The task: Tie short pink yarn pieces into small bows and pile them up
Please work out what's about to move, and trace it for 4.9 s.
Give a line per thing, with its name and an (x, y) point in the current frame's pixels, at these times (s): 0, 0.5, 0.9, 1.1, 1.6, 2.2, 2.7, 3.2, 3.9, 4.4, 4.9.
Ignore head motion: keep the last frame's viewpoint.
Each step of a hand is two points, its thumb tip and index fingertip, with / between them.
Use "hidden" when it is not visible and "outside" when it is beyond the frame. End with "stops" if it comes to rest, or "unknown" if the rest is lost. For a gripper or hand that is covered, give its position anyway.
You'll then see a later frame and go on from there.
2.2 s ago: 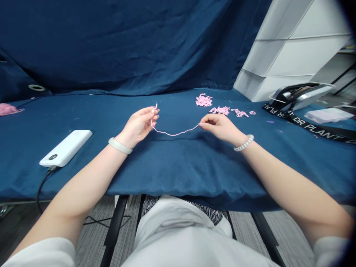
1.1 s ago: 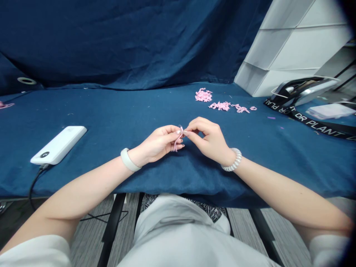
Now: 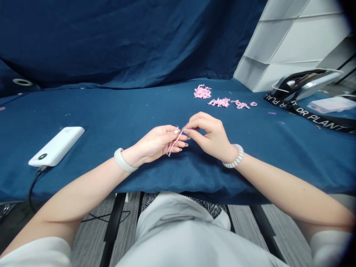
short pink yarn piece: (174, 143) (173, 145) (168, 152) (167, 154) (169, 153) (170, 153) (169, 154) (195, 123) (184, 134) (186, 138) (179, 137)
left hand: (183, 132)/(183, 134) (183, 134)/(181, 136) (184, 136)/(178, 142) (185, 137)/(178, 143) (184, 136)/(178, 145) (187, 137)/(182, 142) (187, 136)/(181, 142) (184, 136)/(186, 136) (176, 130)/(172, 144) (182, 128)/(179, 136) (181, 126)/(180, 121)
right hand: (187, 130)/(185, 133) (186, 133)/(184, 135) (185, 135)/(185, 134) (184, 139)/(181, 130) (185, 138)/(181, 138) (188, 130)/(184, 135) (182, 132)/(180, 136) (207, 105)/(208, 110) (194, 115)/(197, 120) (187, 121)/(189, 127) (190, 128)/(190, 133)

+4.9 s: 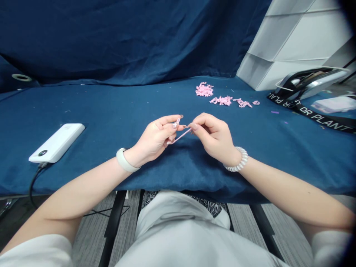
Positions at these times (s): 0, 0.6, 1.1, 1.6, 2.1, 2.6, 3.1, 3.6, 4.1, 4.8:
short pink yarn piece: (180, 136) (180, 142) (181, 142) (181, 146) (183, 140) (183, 143) (182, 147) (182, 148) (184, 150) (189, 132)
left hand: (183, 124)/(182, 119) (187, 128)/(183, 140) (188, 131)/(179, 140) (189, 135)/(180, 143) (187, 131)/(186, 141) (188, 135)/(191, 142) (191, 142)/(188, 145) (192, 144)/(189, 147) (190, 152)/(192, 154) (189, 138)/(191, 138)
right hand: (192, 126)/(191, 131) (186, 134)/(188, 135) (185, 136)/(188, 136) (184, 138)/(180, 131) (188, 129)/(188, 134) (187, 128)/(189, 135) (187, 129)/(186, 136) (184, 139)/(180, 144) (181, 140)/(185, 145) (191, 119)/(193, 125)

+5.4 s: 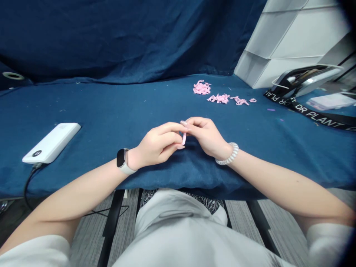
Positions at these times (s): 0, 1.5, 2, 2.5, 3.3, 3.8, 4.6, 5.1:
short pink yarn piece: (184, 138) (182, 129) (182, 132) (183, 135) (182, 144) (183, 139) (181, 131) (179, 133)
left hand: (181, 146)/(181, 147) (182, 129)/(179, 128) (184, 131)/(179, 132) (185, 133)/(183, 134) (186, 145)/(179, 144) (186, 137)/(179, 138) (183, 129)/(176, 132) (183, 131)/(176, 133)
right hand: (180, 123)/(185, 133) (185, 123)/(188, 130) (186, 125)/(186, 129) (184, 128)/(184, 131) (176, 141)/(177, 126) (178, 129)/(183, 144) (185, 130)/(186, 135) (183, 135)/(190, 142)

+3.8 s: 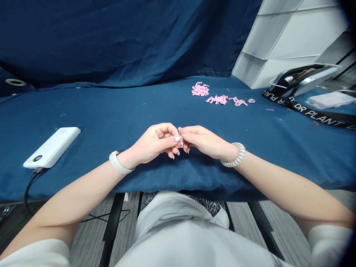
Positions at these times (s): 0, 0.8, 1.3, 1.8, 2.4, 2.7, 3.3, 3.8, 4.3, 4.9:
short pink yarn piece: (181, 142) (179, 134) (178, 136) (176, 137) (179, 146) (179, 149) (177, 157) (175, 164) (172, 158) (179, 137)
left hand: (184, 140)/(177, 140) (181, 131)/(174, 134) (181, 134)/(174, 135) (180, 135)/(171, 138) (181, 147)/(175, 146) (181, 148)/(178, 148) (179, 145)/(174, 145) (177, 136)/(177, 146) (177, 134)/(174, 139) (182, 139)/(180, 138)
right hand: (175, 132)/(181, 147) (183, 132)/(184, 137) (181, 138)/(189, 144) (187, 135)/(187, 137) (182, 147)/(183, 148) (182, 148)/(181, 151) (182, 155)/(179, 155) (177, 163)/(178, 165) (178, 160)/(182, 163) (180, 136)/(185, 142)

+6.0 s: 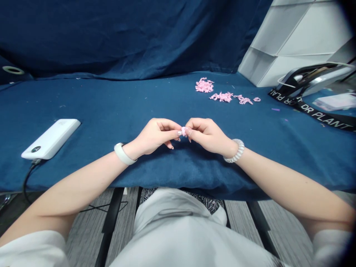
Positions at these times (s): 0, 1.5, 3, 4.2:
short pink yarn piece: (184, 131) (184, 132) (186, 125) (207, 91)
right hand: (184, 130)/(188, 137) (183, 135)/(185, 132) (191, 115)/(187, 123) (207, 92)/(209, 94)

